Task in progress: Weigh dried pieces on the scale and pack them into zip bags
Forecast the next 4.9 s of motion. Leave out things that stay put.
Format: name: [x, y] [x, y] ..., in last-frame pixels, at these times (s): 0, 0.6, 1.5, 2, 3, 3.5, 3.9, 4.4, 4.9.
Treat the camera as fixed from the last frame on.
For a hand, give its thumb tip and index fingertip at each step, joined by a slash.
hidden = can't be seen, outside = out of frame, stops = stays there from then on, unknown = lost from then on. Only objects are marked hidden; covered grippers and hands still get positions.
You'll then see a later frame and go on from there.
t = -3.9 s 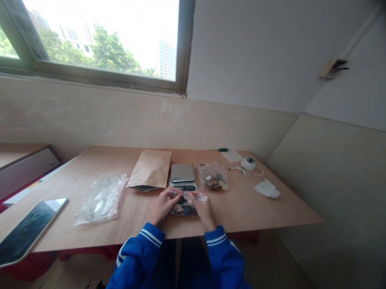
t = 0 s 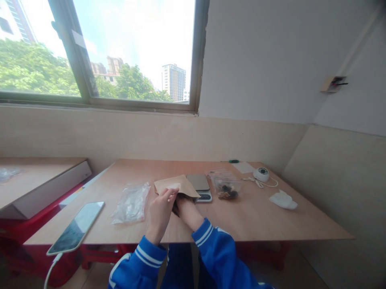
brown kraft paper pouch: [176, 188] [176, 185] [177, 177] [175, 179] [179, 187] [177, 186] [176, 184] [174, 182] [172, 182]
curled brown dried pieces: hidden [178, 201] [202, 176] [199, 180] stops
dark brown dried pieces: hidden hidden hidden hidden hidden hidden hidden [204, 179] [194, 183]
left hand: [176, 194]/[179, 192] [175, 190]/[174, 189] [166, 187]/[163, 180] [165, 189]/[156, 181] [166, 196]/[167, 196] [165, 195]/[166, 194] [163, 194]/[164, 195] [159, 192]/[159, 191] [156, 192]/[156, 193]
right hand: [170, 201]/[168, 194] [173, 201]/[174, 198] [201, 171]/[202, 171] [197, 180]/[199, 172] unknown

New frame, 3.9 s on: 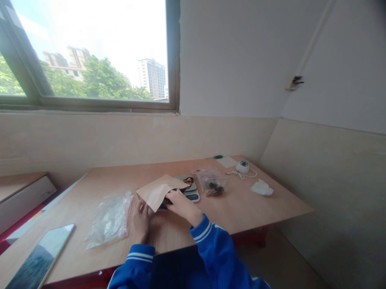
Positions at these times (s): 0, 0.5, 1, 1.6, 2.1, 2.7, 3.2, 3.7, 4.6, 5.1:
dark brown dried pieces: hidden [189, 182] [180, 186] stops
left hand: [147, 203]/[149, 204] [143, 202]/[143, 200] [140, 202]/[139, 203] [141, 202]/[139, 202] [141, 202]/[139, 201] [140, 203]/[138, 202] [143, 203]/[138, 200] [142, 202]/[141, 200] [141, 203]/[137, 199] unknown

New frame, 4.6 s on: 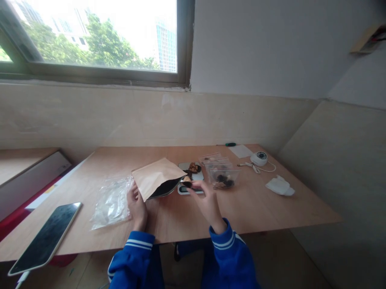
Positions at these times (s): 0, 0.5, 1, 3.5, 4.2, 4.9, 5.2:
brown kraft paper pouch: [158, 177] hidden hidden [156, 173] [153, 168] stops
small dark dried piece: [187, 184] [195, 176] [206, 171] hidden [194, 167] [216, 195] [220, 198]
right hand: [189, 188]/[190, 187] [197, 178]/[196, 176] [208, 176]/[208, 174] [166, 189]/[162, 175] [197, 169]/[196, 169] [219, 194]/[220, 195] [224, 197]/[223, 194]

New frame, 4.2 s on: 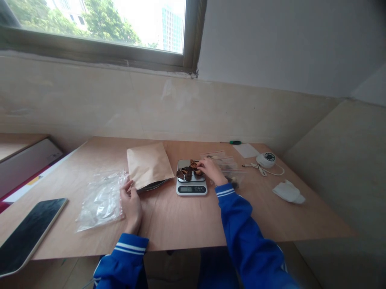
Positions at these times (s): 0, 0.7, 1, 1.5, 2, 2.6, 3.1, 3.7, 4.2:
clear zip bag with red seal: hidden hidden hidden [107, 198] [110, 188] [140, 193] [213, 190] [182, 184] [175, 185]
bunch of empty clear zip bags: [103, 200] [103, 200] [103, 200] [99, 202] [96, 200] [92, 200] [100, 196] [107, 197] [107, 197]
small dark dried piece: [195, 165] [219, 199] [222, 202] stops
left hand: [133, 187]/[133, 182] [131, 189]/[130, 184] [128, 195]/[126, 186] [117, 200]/[115, 192] [120, 199]/[116, 192] [112, 201]/[112, 188] [122, 190]/[118, 180] [188, 198]/[188, 187] [170, 189]/[170, 187]
right hand: [198, 168]/[197, 167] [222, 198]/[223, 199] [227, 202]/[226, 197] [232, 203]/[228, 199] [152, 214]/[148, 201] [164, 202]/[159, 194] [225, 204]/[222, 195] [185, 186]/[179, 183] [189, 177]/[190, 167]

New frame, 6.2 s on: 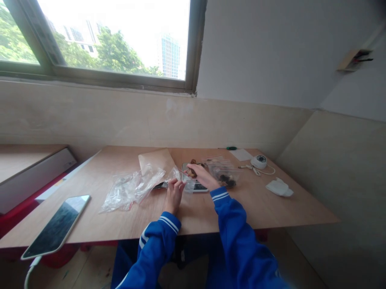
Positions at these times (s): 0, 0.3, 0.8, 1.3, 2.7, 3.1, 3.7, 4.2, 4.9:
clear zip bag with red seal: [183, 181] [182, 179] [182, 179] [181, 182] [181, 179] [181, 180] [180, 181] [180, 180] [197, 183]
curled brown dried pieces: [197, 164] [197, 164] [197, 164] [197, 164] [194, 164] [194, 160] [180, 176] [178, 176] hidden
left hand: [183, 184]/[182, 181] [183, 185]/[182, 182] [181, 186]/[180, 185] [177, 185]/[175, 185] [178, 185]/[176, 184] [178, 184]/[176, 184] [178, 184]/[176, 184] [177, 185]/[174, 186] [182, 182]/[184, 174]
right hand: [187, 164]/[186, 168] [186, 167]/[183, 171] [180, 175]/[177, 175] [190, 174]/[189, 169] [194, 167]/[193, 161] [195, 162]/[193, 161] [180, 171]/[178, 169] [183, 186]/[191, 170] [213, 180]/[212, 175]

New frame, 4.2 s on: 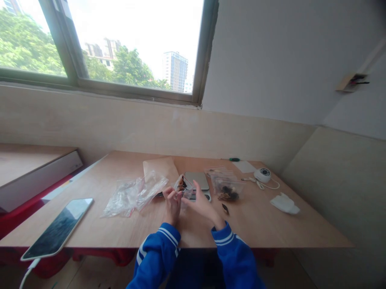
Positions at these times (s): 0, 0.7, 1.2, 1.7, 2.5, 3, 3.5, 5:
clear zip bag with red seal: [183, 189] [200, 193] [198, 193] [194, 200] [196, 201] [196, 205] stops
left hand: [179, 194]/[177, 194] [185, 191]/[187, 183] [187, 194]/[187, 188] [178, 190]/[181, 193] [180, 192]/[181, 196] [181, 192]/[182, 199] [188, 195]/[187, 195] [190, 196]/[189, 195]
right hand: [186, 195]/[194, 179] [216, 190]/[215, 185] [213, 196]/[213, 188] [208, 197]/[205, 195] [213, 197]/[209, 196] stops

